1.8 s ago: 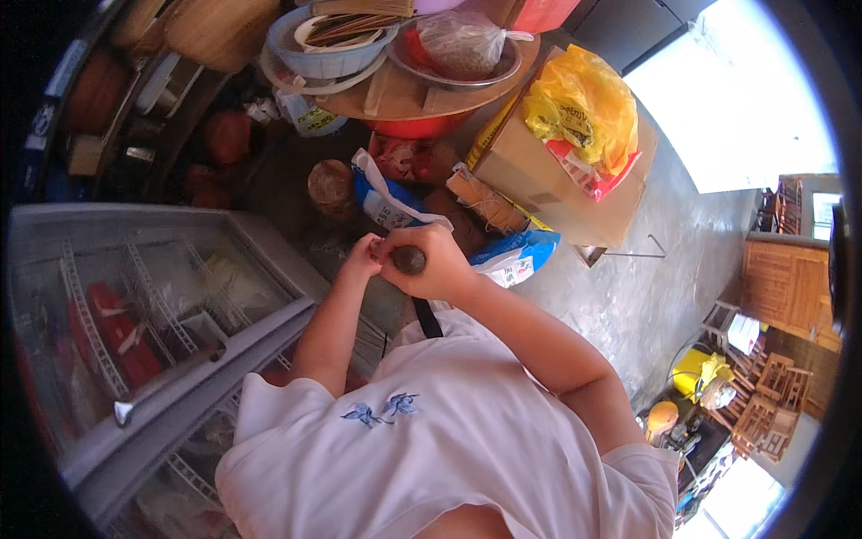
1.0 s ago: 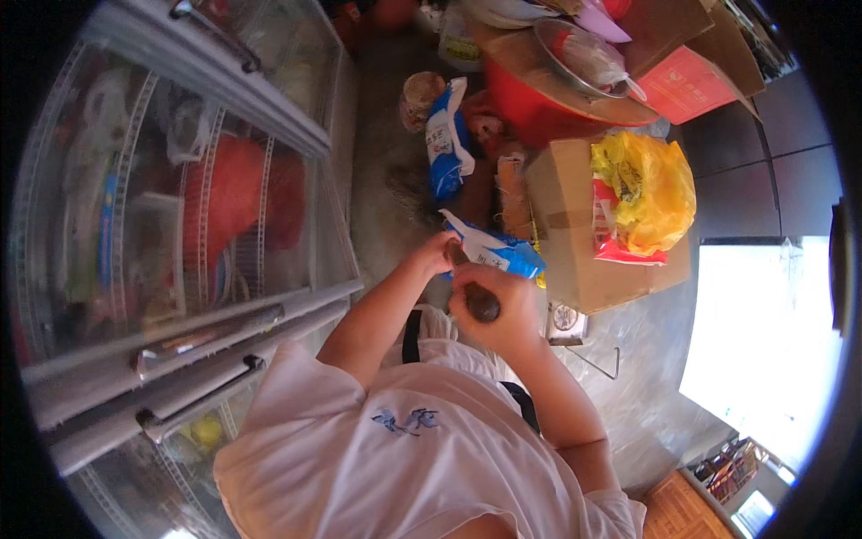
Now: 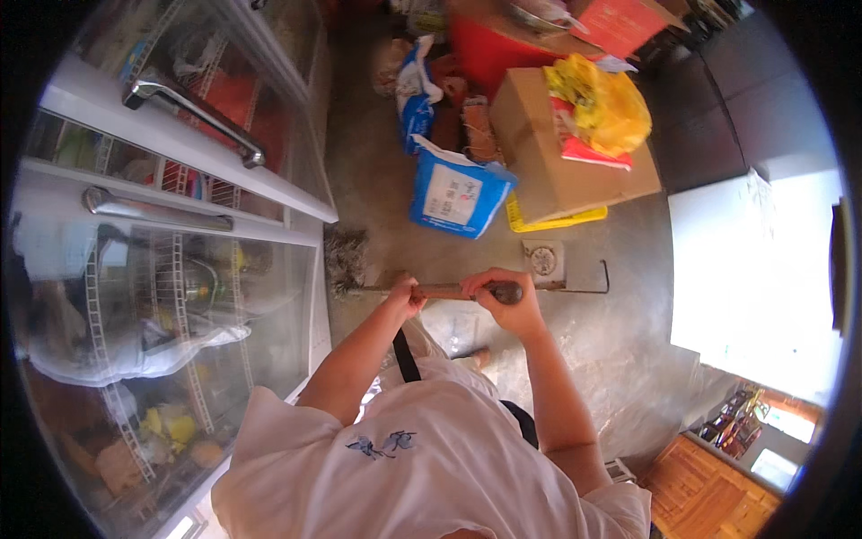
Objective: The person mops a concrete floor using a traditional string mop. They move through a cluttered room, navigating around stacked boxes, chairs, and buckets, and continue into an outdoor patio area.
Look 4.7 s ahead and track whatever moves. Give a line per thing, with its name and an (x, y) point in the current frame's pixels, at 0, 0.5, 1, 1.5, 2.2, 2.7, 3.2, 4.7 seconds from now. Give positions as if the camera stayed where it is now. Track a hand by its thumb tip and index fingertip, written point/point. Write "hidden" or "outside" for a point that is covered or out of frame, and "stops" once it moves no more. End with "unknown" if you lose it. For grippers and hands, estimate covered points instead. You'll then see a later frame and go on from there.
string mop with wooden handle: (415, 291) (535, 357) (588, 353) (569, 340) (598, 418) (671, 380) (702, 319) (648, 284)
long-handled metal dustpan holding a coil: (544, 263) (544, 263) (544, 263) (544, 263) (544, 263) (544, 263) (544, 263) (524, 267)
left hand: (418, 282)/(410, 286) (518, 329)/(514, 329) (569, 311)/(565, 314) (554, 319)/(551, 318) (578, 393)/(576, 395) (644, 360)/(642, 359) (679, 291)/(678, 294) (540, 272)/(538, 273)
right hand: (477, 292)/(473, 289) (598, 409)/(598, 406) (611, 461)/(617, 461) (608, 416)/(608, 416) (652, 446)/(649, 444) (710, 411)/(711, 408) (716, 376)/(723, 372) (648, 340)/(655, 337)

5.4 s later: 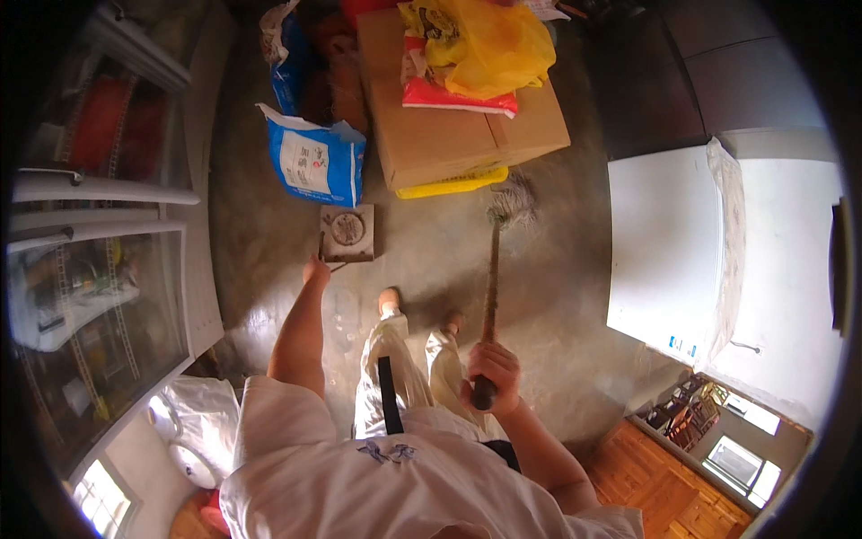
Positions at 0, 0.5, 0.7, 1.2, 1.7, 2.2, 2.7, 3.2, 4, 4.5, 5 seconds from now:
string mop with wooden handle: (493, 286) (455, 320) (445, 337) (575, 300) (625, 301) (556, 371) (404, 452) (407, 415) (625, 298) (638, 278) (598, 218)
left hand: (330, 266)/(316, 250) (455, 303)/(456, 304) (438, 314)/(439, 312) (544, 286)/(544, 284) (606, 303)/(606, 300) (545, 351)/(542, 346) (407, 412)/(398, 412) (413, 387)/(403, 385) (611, 284)/(612, 280) (473, 270)/(451, 252) (331, 260)/(322, 262)
right hand: (465, 379)/(478, 376) (419, 434)/(439, 429) (448, 476)/(461, 468) (638, 382)/(647, 379) (660, 361)/(667, 361) (581, 455)/(591, 453) (472, 507)/(467, 509) (475, 401)/(472, 401) (698, 331)/(703, 336) (649, 293)/(656, 297) (643, 241)/(650, 250)

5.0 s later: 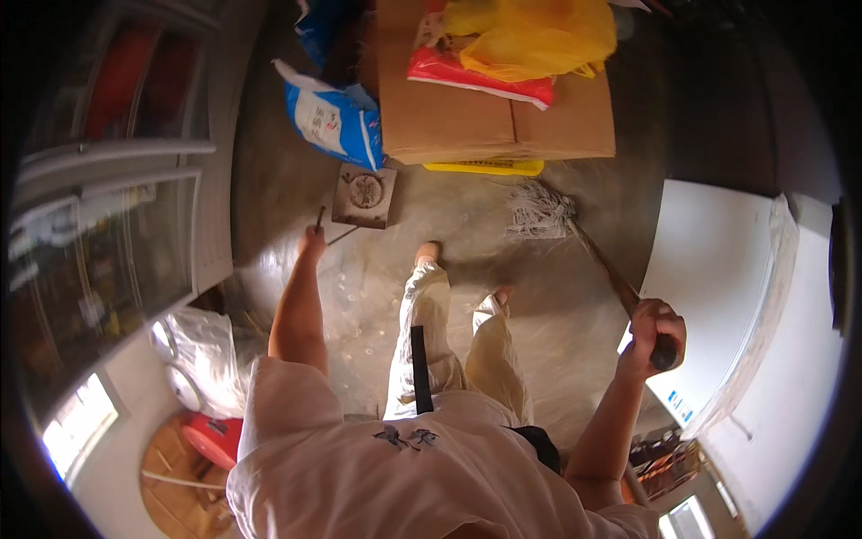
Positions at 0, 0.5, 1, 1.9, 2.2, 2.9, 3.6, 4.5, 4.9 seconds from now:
string mop with wooden handle: (599, 261) (639, 289) (643, 300) (635, 300) (671, 296) (730, 223) (711, 94) (701, 39) (673, 149)
long-handled metal dustpan holding a coil: (362, 197) (387, 205) (423, 196) (478, 222) stops
left hand: (324, 227)/(317, 227) (353, 211)/(353, 214) (389, 222)/(387, 222) (600, 276)/(587, 249) (649, 265)/(637, 244) (692, 212)/(678, 204) (673, 100)/(666, 95) (684, 48)/(675, 40) (651, 169)/(639, 169)
right hand: (649, 313)/(655, 327) (667, 332)/(663, 342) (655, 340)/(653, 351) (704, 358)/(705, 362) (734, 347)/(735, 348) (801, 197)/(799, 202) (763, 62)/(768, 69) unknown

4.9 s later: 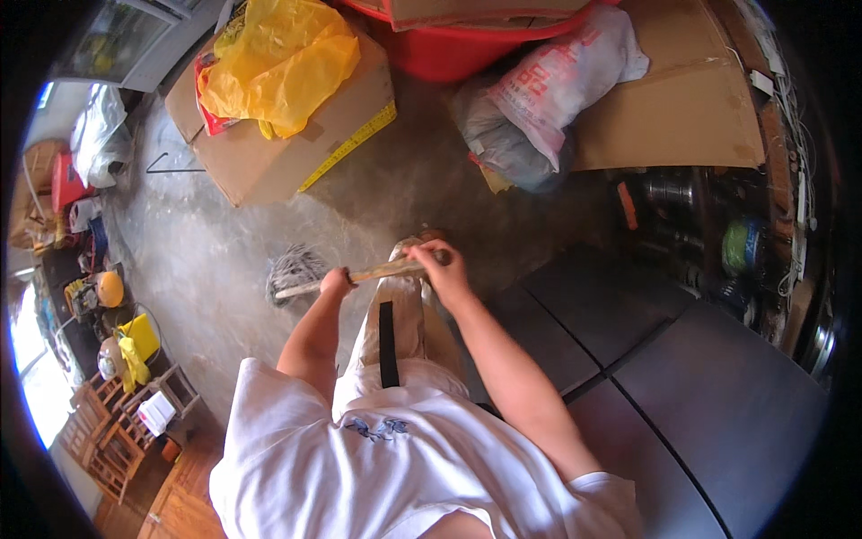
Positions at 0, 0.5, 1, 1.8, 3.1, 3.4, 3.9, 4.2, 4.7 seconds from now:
string mop with wooden handle: (343, 279) (437, 246) (612, 308) (514, 370) (256, 416) (317, 390) (317, 331) (248, 371) (183, 413)
left hand: (357, 288)/(348, 277) (434, 245)/(427, 235) (578, 297)/(582, 295) (503, 334)/(504, 335) (267, 373)/(270, 379) (318, 344)/(334, 345) (339, 287)/(351, 288) (274, 334)/(280, 334) (197, 386)/(198, 389)
right hand: (415, 249)/(416, 255) (546, 225)/(544, 235) (676, 362)/(673, 367) (493, 448)/(487, 447) (229, 454)/(222, 456) (262, 456)/(261, 447) (269, 404)/(267, 396) (198, 425)/(199, 419) (141, 425)/(141, 424)

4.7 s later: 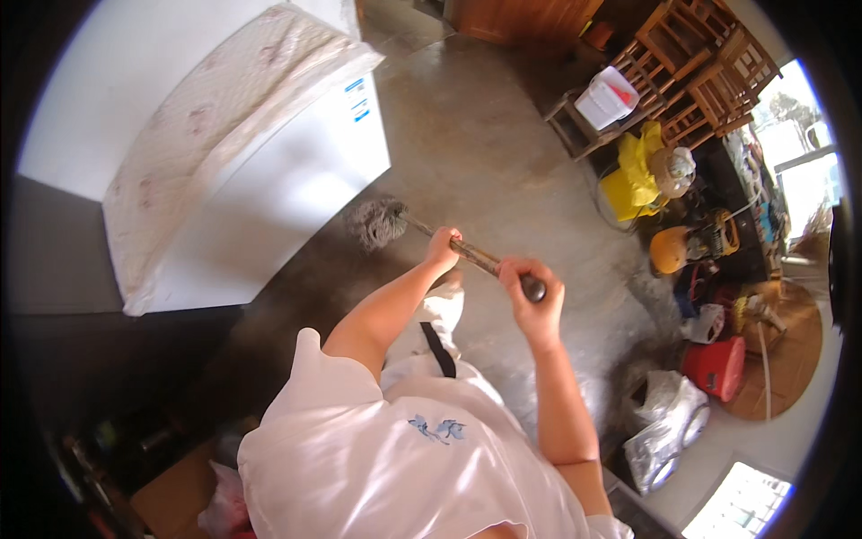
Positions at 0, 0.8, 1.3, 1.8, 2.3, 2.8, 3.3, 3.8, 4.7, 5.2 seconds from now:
string mop with wooden handle: (448, 243) (544, 210) (507, 313) (532, 189) (557, 103) (589, 128) (621, 288) (633, 295) (545, 69) (626, 126)
left hand: (458, 245)/(457, 240) (538, 225)/(531, 220) (502, 317)/(496, 316) (523, 202)/(522, 200) (547, 122)/(548, 118) (570, 144)/(566, 141) (595, 279)/(591, 286) (609, 285)/(607, 290) (528, 81)/(521, 78) (588, 133)/(585, 131)
right hand: (508, 270)/(509, 270) (631, 184)/(630, 190) (562, 251)/(566, 258) (583, 118)/(585, 124) (618, 88)/(621, 91) (631, 75)/(634, 81) (634, 240)/(638, 239) (638, 279)/(640, 275) (587, 20)/(590, 23) (668, 93)/(670, 90)

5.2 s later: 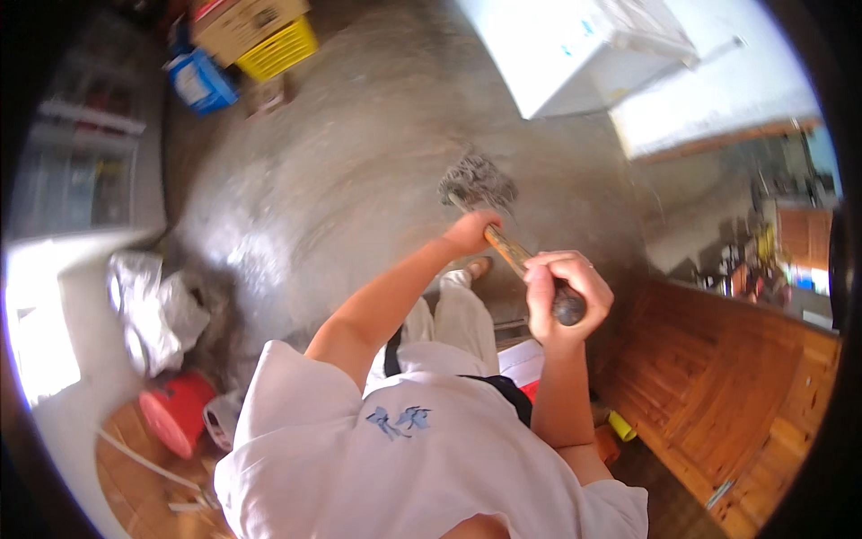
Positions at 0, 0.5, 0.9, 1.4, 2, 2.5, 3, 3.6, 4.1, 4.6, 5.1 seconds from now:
string mop with wooden handle: (488, 232) (290, 352) (281, 329) (464, 225) (656, 207) (692, 169) (723, 194) (705, 207) (571, 278) (597, 222) (684, 168)
left hand: (493, 235)/(497, 229) (326, 331)/(320, 328) (310, 311)/(307, 310) (461, 229)/(461, 225) (621, 221)/(626, 216) (664, 187)/(668, 184) (700, 207)/(703, 205) (693, 217)/(692, 210) (551, 281)/(548, 276) (572, 218)/(572, 214) (652, 162)/(650, 157)
right hand: (538, 265)/(545, 274) (279, 355)/(281, 356) (268, 314)/(274, 316) (557, 238)/(557, 239) (713, 240)/(712, 246) (752, 185)/(751, 188) (762, 221)/(761, 224) (768, 210)/(767, 219) (648, 241)/(650, 245) (676, 173)/(677, 180) (741, 161)/(743, 163)

